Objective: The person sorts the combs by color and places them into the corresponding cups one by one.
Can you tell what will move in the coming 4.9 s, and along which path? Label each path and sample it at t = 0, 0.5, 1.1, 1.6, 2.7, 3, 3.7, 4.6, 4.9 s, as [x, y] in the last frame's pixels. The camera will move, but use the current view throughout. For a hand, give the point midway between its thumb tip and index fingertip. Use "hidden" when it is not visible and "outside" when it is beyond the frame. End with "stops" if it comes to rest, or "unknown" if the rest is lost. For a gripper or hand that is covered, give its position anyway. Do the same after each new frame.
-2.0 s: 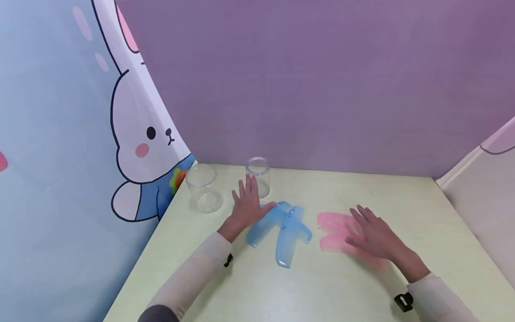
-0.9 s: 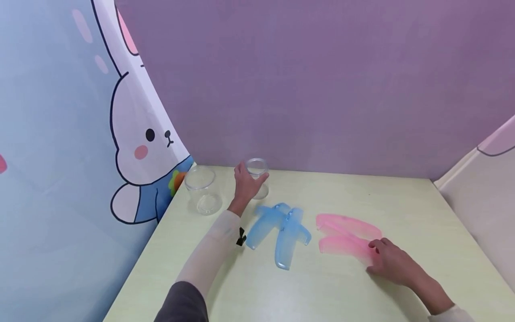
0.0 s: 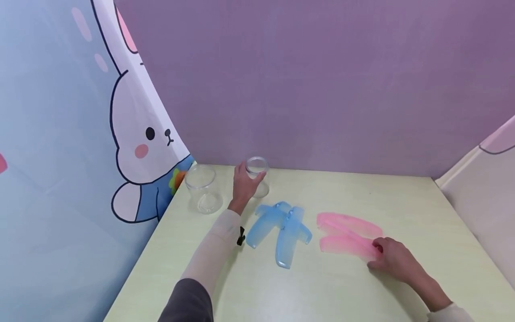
pink comb: [351, 236] [348, 233] [341, 220] [326, 203] [291, 175] [288, 171] [275, 164] [265, 164] [265, 164]
right hand: [370, 257] [368, 251] [357, 235] [343, 219] [306, 186] [303, 179] [290, 161] [315, 180] [322, 183]

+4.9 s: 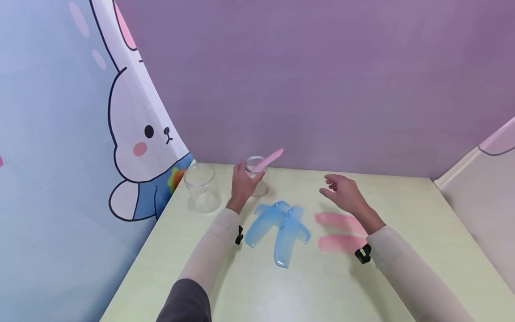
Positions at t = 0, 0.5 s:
right hand: [321, 183] [292, 160]

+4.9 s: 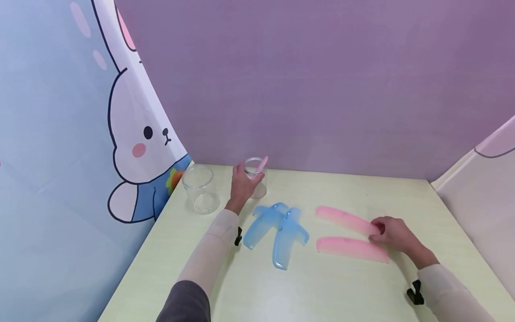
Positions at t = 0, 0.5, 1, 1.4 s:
pink comb: [349, 220] [342, 207] [325, 200] [312, 190]
right hand: [369, 233] [362, 220] [347, 209] [333, 197]

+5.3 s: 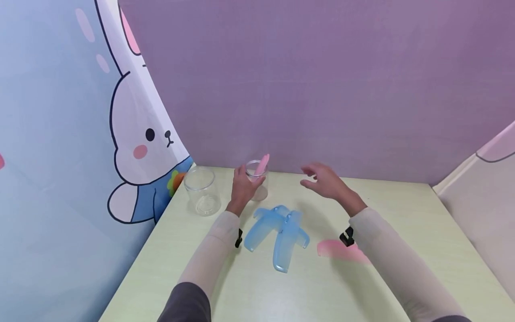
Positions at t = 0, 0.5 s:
right hand: [300, 175] [320, 193]

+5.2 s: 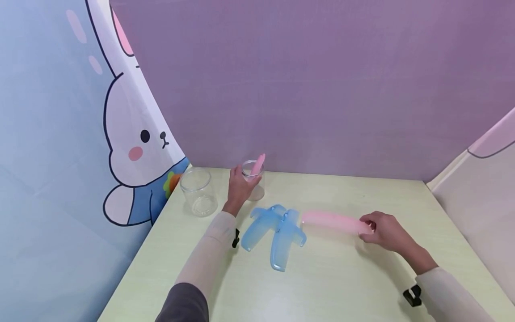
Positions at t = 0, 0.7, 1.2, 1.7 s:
pink comb: [337, 223] [320, 200] [313, 188] [301, 175]
right hand: [359, 230] [340, 208] [331, 197] [321, 187]

